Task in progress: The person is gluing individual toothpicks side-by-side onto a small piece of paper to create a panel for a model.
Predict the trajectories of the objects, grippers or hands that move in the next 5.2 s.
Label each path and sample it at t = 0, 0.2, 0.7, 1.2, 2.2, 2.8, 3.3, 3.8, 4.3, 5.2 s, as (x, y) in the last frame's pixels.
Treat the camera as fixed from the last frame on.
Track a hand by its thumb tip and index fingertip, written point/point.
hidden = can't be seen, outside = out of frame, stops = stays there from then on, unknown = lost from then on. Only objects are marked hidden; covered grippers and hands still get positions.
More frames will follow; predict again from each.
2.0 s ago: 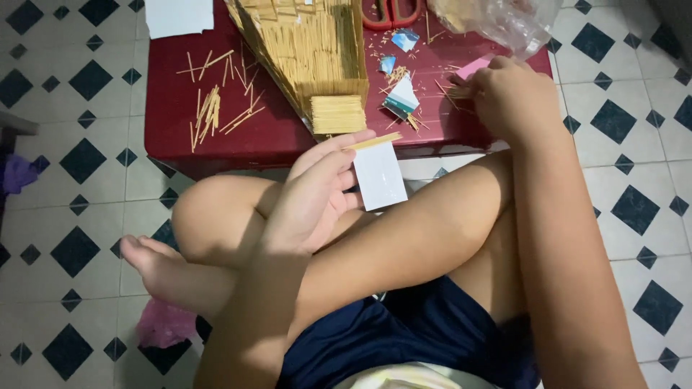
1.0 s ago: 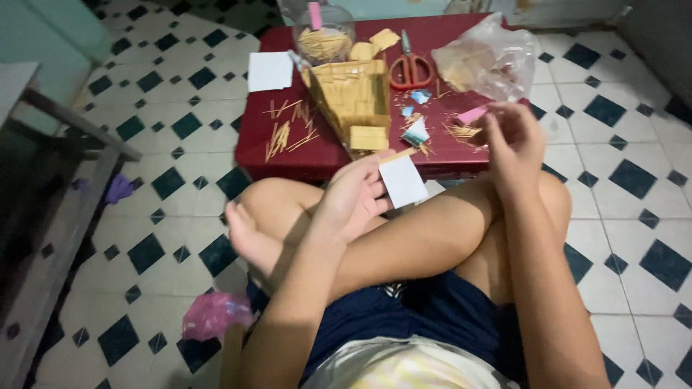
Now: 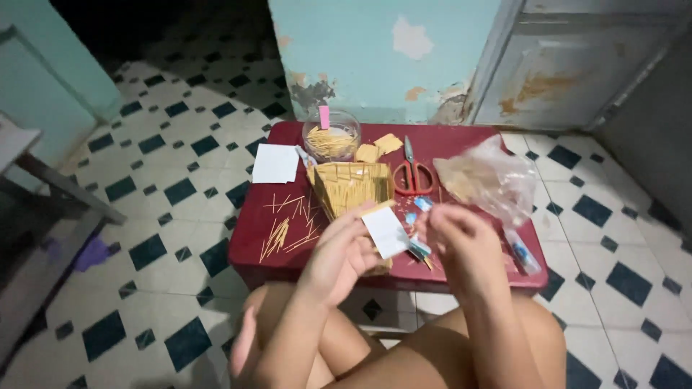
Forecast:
small white paper with glued toothpicks: (386, 229) (401, 239) (408, 204) (403, 203) (397, 206) (396, 205) stops
wooden toothpick: (411, 224) (425, 220) (417, 182) (403, 179) hidden hidden hidden hidden hidden hidden
left hand: (361, 226)/(375, 202) (376, 241)/(390, 207) (385, 202)/(393, 164) (384, 194)/(398, 163) (379, 186)/(398, 167) (375, 186)/(395, 168) (376, 185)/(394, 169) (376, 189)/(394, 173) (380, 187)/(397, 170) (377, 179)/(394, 171)
right hand: (437, 219)/(429, 214) (459, 227)/(460, 220) (437, 183)/(439, 177) (421, 183)/(426, 173) (415, 182)/(430, 169) (414, 182)/(426, 167) (448, 172)/(440, 157) (417, 186)/(413, 182) stops

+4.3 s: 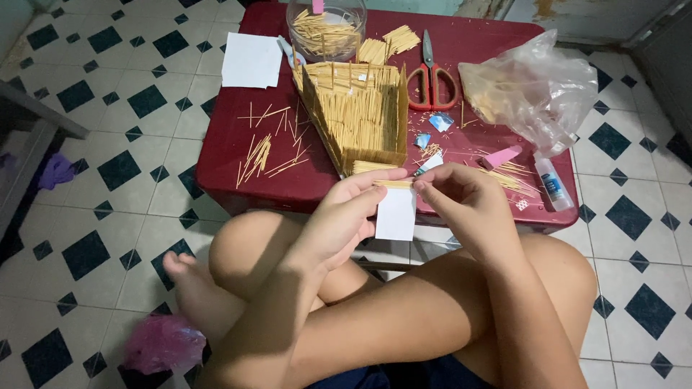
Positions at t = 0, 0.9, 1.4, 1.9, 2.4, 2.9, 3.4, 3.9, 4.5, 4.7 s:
right hand: (423, 191)/(419, 187) (419, 190)/(414, 187) (418, 189)/(415, 185) (417, 190)/(415, 187) (418, 184)/(413, 183) (417, 185)/(412, 182) (511, 186)/(513, 181) (516, 180)/(510, 177) (508, 178)/(510, 173) (505, 178)/(509, 174)

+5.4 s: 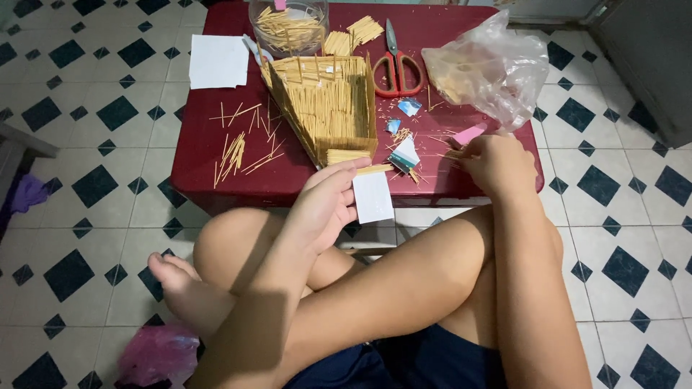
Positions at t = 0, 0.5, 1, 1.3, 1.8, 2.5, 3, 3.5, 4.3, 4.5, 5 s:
wooden toothpick: hidden hidden (378, 148) (367, 165) (368, 167) (366, 165) hidden hidden hidden hidden hidden
left hand: (353, 170)/(367, 159) (353, 169)/(368, 158) (344, 158)/(364, 150) (339, 154)/(361, 145) (345, 157)/(365, 147) (353, 172)/(365, 148) (355, 171)/(369, 150) (353, 170)/(367, 149) (351, 170)/(367, 148) (351, 170)/(367, 149) (345, 170)/(363, 154)
right hand: (467, 162)/(466, 157) (481, 147)/(480, 148) (403, 158)/(398, 148) (398, 167)/(391, 165) (394, 167)/(390, 164) (397, 168)/(394, 159) (395, 168)/(397, 158) (397, 169)/(396, 158) (400, 168)/(394, 157) (397, 168)/(393, 157) (473, 151)/(472, 129)

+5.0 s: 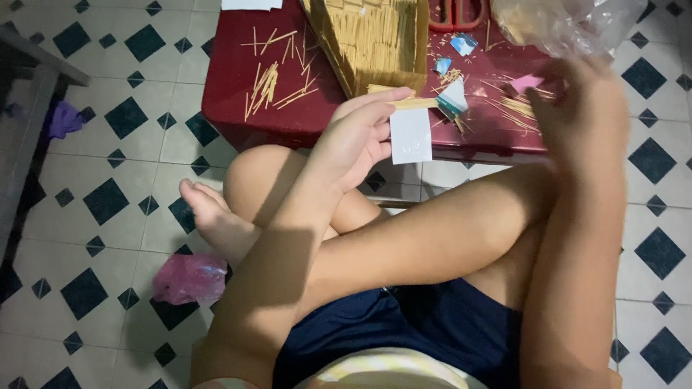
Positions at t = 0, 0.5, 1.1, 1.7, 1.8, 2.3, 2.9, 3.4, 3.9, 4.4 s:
wooden toothpick: hidden hidden hidden hidden hidden hidden hidden (520, 71) (426, 104) (417, 106)
right hand: (539, 100)/(544, 72) (546, 113)/(550, 106) (538, 111)/(536, 100) (551, 99)/(548, 98) (542, 103)/(540, 95) (537, 111)/(538, 97) (539, 103)/(538, 92) (514, 89)/(519, 48) (457, 105)/(461, 85) (443, 110)/(455, 99)

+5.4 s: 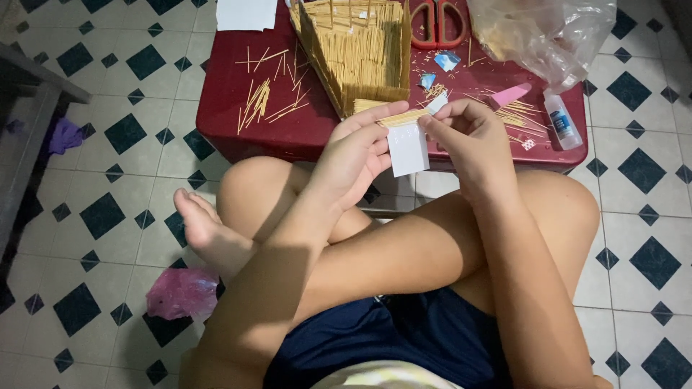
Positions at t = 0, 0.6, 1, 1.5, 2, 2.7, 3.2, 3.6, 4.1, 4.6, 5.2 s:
small white paper with glued toothpicks: (408, 144) (407, 145) (408, 145) (406, 145) (405, 146) (407, 146) (404, 145) (405, 145) (410, 145) (422, 156) (430, 153)
left hand: (384, 134)/(403, 103) (385, 132)/(404, 106) (385, 131)/(404, 106) (384, 130)/(403, 107) (382, 131)/(400, 108) (369, 120)/(400, 106) (372, 118)/(397, 105) (373, 116)/(395, 104) (379, 125)/(399, 117) (392, 143)/(411, 126) (398, 145)/(417, 130)
right hand: (425, 122)/(435, 119) (425, 121)/(434, 116) (426, 121)/(435, 116) (427, 120)/(437, 115) (428, 120)/(434, 115) (430, 121)/(437, 112) (438, 120)/(424, 108) (461, 110)/(456, 97) (537, 126)/(535, 113) (532, 130)/(532, 123) (522, 123)/(526, 115)

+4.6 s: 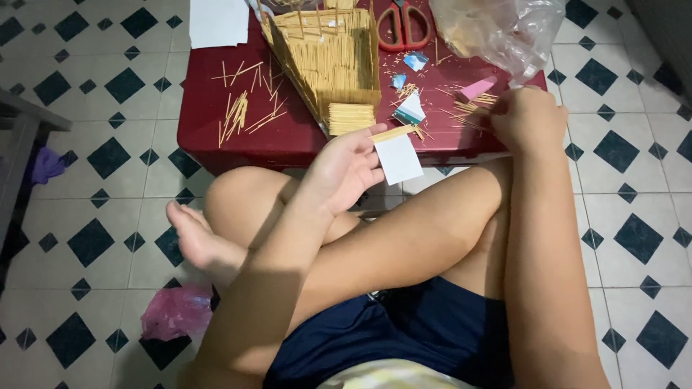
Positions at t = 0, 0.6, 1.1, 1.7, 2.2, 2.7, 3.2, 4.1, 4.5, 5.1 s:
wooden toothpick: hidden hidden (433, 123) (402, 142) (399, 139) hidden hidden hidden hidden hidden
left hand: (366, 145)/(384, 127) (373, 146)/(390, 131) (370, 137)/(395, 133) (381, 140)/(389, 126) (379, 145)/(392, 129) (379, 148)/(393, 129) (379, 148)/(395, 128) (375, 149)/(390, 126) (373, 144)/(391, 126) (372, 139)/(390, 126)
right hand: (501, 121)/(500, 114) (489, 115)/(493, 107) (456, 129)/(453, 123) (432, 144)/(423, 136) (428, 142)/(421, 135) (425, 140)/(419, 135) (425, 139)/(419, 134) (425, 140)/(420, 135) (427, 138)/(419, 123) (424, 142)/(414, 127)

